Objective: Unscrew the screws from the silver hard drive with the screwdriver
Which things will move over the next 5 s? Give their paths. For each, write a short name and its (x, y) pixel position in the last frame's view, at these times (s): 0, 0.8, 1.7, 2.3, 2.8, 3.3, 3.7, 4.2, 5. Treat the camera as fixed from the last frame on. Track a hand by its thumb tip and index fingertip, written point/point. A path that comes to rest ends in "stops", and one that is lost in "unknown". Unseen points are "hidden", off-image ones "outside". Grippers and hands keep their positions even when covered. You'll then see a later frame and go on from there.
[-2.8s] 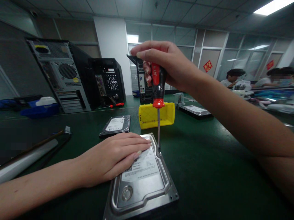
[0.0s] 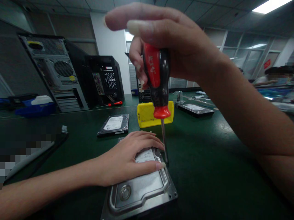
red and black screwdriver: (160, 98) (161, 93) (159, 94) (161, 92) (160, 92) (161, 91) stops
left hand: (163, 167)/(166, 150) (156, 167)/(167, 158) (157, 165)/(168, 155) (158, 153)/(161, 154) (157, 151)/(161, 153) (157, 148)/(159, 151) (159, 149)/(160, 152) (163, 152)/(163, 153) (159, 150)/(162, 154)
right hand: (139, 36)/(107, 29) (148, 37)/(130, 35) (149, 32)/(129, 31) (154, 30)/(133, 28) (151, 32)/(133, 29) (158, 29)/(137, 24) (157, 29)/(138, 30) (154, 26)/(153, 42) (153, 24)/(156, 46)

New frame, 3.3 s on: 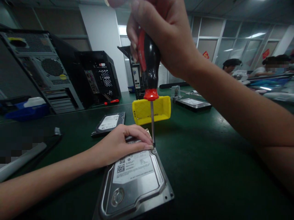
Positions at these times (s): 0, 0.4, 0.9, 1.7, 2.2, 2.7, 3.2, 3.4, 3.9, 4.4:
left hand: (150, 147)/(153, 150) (152, 148)/(153, 151) (156, 151)/(157, 152) (151, 149)/(155, 153) (154, 149)/(156, 153) (154, 148)/(157, 152) (152, 149)/(156, 155) (153, 151)/(158, 156) (146, 150)/(159, 157) (144, 152)/(158, 156)
right hand: (136, 3)/outside (135, 2)/(113, 7) (132, 0)/(135, 23) outside/(136, 28) outside/(134, 26) outside/(133, 25) outside/(134, 32) outside/(132, 32) outside/(135, 32) outside/(133, 24)

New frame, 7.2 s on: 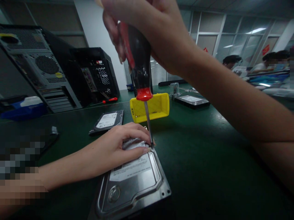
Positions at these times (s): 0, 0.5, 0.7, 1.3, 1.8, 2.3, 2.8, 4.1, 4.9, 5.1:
red and black screwdriver: (143, 83) (135, 85) (136, 85) (135, 85) (135, 84) (135, 84) (136, 85) (138, 85) (141, 84) (142, 83)
right hand: outside/(104, 14) outside/(78, 4) outside/(70, 19) unknown

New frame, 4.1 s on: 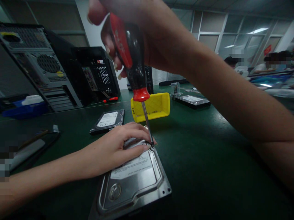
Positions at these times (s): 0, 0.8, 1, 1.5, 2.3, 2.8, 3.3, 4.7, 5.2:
right hand: outside/(93, 19) outside/(98, 13) outside/(100, 18) outside/(99, 14) outside/(99, 28) outside/(96, 30) outside/(94, 29) outside/(98, 31) outside/(98, 31)

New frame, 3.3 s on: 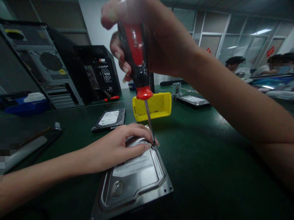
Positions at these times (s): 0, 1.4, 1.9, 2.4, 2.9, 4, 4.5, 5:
right hand: outside/(102, 27) outside/(105, 29) outside/(105, 28) outside/(107, 31) (118, 2)/(109, 37) (115, 2)/(109, 36) (117, 1)/(110, 37) outside/(109, 35)

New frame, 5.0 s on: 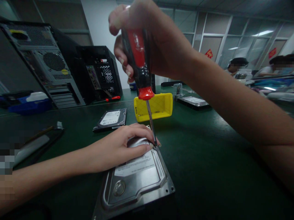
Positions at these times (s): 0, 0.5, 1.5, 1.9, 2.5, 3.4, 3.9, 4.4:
left hand: (153, 145)/(159, 148) (153, 146)/(159, 148) (153, 146)/(159, 149) (153, 147)/(159, 148) (146, 145)/(160, 146) (145, 145)/(160, 145) (148, 145)/(160, 146) (150, 146)/(161, 148)
right hand: outside/(115, 37) (121, 1)/(113, 39) (128, 10)/(118, 45) (128, 10)/(118, 46) (131, 6)/(117, 37) (127, 17)/(119, 42) (125, 11)/(121, 42) (124, 23)/(119, 43)

